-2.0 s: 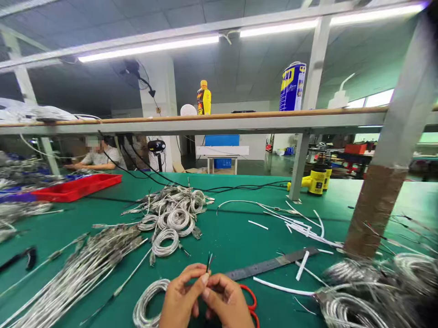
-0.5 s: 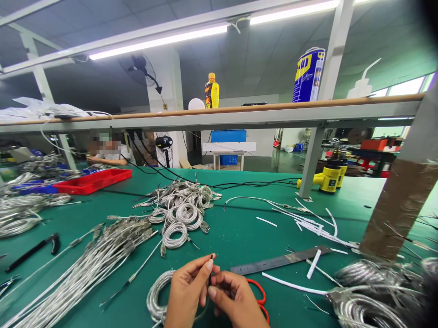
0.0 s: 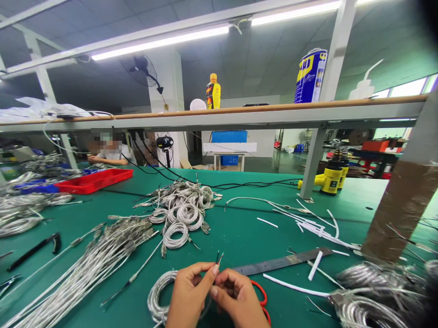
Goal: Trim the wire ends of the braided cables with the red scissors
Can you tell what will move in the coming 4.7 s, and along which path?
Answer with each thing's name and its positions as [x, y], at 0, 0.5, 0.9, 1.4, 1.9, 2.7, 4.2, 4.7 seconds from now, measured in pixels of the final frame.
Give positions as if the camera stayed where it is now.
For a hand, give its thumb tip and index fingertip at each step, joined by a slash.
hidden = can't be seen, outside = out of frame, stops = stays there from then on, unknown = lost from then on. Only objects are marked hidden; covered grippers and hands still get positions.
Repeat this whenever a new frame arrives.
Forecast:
coiled silver braided cable: [163, 296] [167, 296] [167, 296] [168, 295] [169, 293] [170, 296] [173, 299] [169, 298]
left hand: [220, 266]/[221, 271] [224, 272]/[225, 275] [225, 275]/[229, 272] [228, 268]/[229, 278] [222, 260]/[220, 269] [223, 263]/[221, 273] [234, 269]/[232, 280] [224, 264]/[222, 269]
right hand: [211, 286]/[215, 288] [221, 269]/[221, 277] [224, 262]/[222, 274] [227, 257]/[226, 265] [220, 254]/[220, 259] [222, 250]/[223, 260] [230, 244]/[232, 256] [239, 240]/[227, 245]

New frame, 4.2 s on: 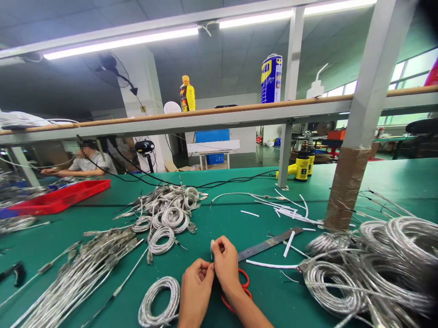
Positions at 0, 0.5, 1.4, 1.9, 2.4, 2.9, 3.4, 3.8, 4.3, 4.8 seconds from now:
coiled silver braided cable: [159, 302] [154, 301] [153, 299] [147, 303] [144, 304] [145, 303] [145, 302] [144, 304] [148, 301] [151, 300]
left hand: [217, 261]/[216, 272] [207, 259]/[207, 264] [199, 256]/[201, 258] [193, 254]/[195, 249] [187, 252]/[189, 247] [188, 251]/[191, 245] [190, 252]/[192, 248] [189, 253]/[191, 247] [197, 252]/[202, 254] [200, 256]/[204, 261]
right hand: [213, 239]/[215, 250] [219, 234]/[210, 240] [204, 249]/[201, 252] [187, 275]/[191, 269] [182, 286]/[189, 275] [185, 276]/[191, 273] [186, 276]/[191, 274] [183, 284]/[194, 277] [192, 269]/[197, 269] [198, 257]/[201, 258]

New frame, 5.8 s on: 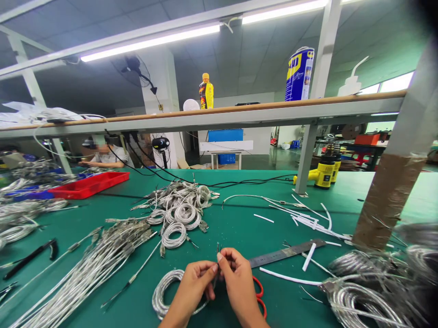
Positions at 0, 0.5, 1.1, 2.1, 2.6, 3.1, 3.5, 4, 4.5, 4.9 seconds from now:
coiled silver braided cable: [167, 293] [166, 295] [167, 294] [170, 296] [171, 297] [170, 296] [168, 296] [167, 297] [163, 298] [159, 299]
left hand: [220, 262]/[226, 272] [222, 266]/[225, 269] [222, 267]/[228, 275] [221, 274]/[229, 275] [222, 275]/[228, 275] [230, 285]/[233, 291] [221, 259]/[223, 266] [221, 259]/[224, 267] [208, 252]/[210, 252] [206, 252]/[209, 252]
right hand: [218, 253]/[218, 259] [214, 258]/[213, 265] [217, 260]/[219, 270] [226, 250]/[225, 267] [230, 247]/[228, 263] [244, 238]/[243, 254] [225, 238]/[217, 257] [218, 246]/[216, 251] [204, 269]/[203, 267] [201, 278]/[201, 273]

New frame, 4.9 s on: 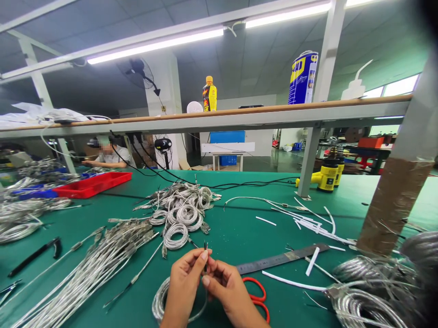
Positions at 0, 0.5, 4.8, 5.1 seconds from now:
coiled silver braided cable: [162, 300] [161, 301] [285, 211] [285, 211]
coiled silver braided cable: hidden hidden [151, 312] [170, 310]
left hand: [208, 254]/[212, 254] [204, 252]/[206, 244] [211, 285]/[224, 274] [158, 267]/[156, 273]
right hand: [204, 280]/[204, 275] [198, 287]/[200, 284] unknown

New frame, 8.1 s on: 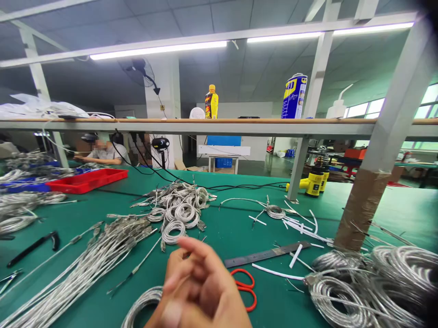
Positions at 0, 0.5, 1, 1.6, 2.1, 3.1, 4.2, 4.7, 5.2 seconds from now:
red scissors: [242, 288] [242, 288] [242, 288] [242, 288] [242, 288] [242, 288] [225, 270] [225, 276] [225, 275]
coiled silver braided cable: [151, 302] [156, 295] stops
right hand: [184, 284]/[194, 245] [212, 253]/[206, 255] [212, 255]/[208, 251] [204, 268]/[199, 268] [202, 274]/[198, 272] [199, 277]/[198, 277] [213, 272]/[222, 273] [211, 272]/[225, 281] [212, 269]/[229, 280]

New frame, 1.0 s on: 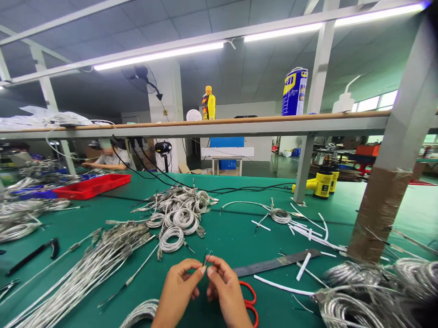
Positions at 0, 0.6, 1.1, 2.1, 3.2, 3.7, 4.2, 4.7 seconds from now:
red scissors: [248, 302] [248, 302] [248, 302] [248, 302] [221, 285] [221, 292] stops
left hand: [207, 269]/[208, 274] [205, 264]/[208, 270] [202, 262]/[205, 264] [205, 265]/[208, 264] [203, 260]/[205, 267] [207, 264]/[207, 272] [208, 265]/[208, 273] [205, 261]/[206, 269]
right hand: [207, 269]/[204, 264] [198, 285]/[194, 283] [195, 292]/[192, 288] [192, 295]/[192, 294] [209, 288]/[219, 289] [207, 288]/[223, 298] [208, 285]/[227, 298] [209, 282]/[224, 293]

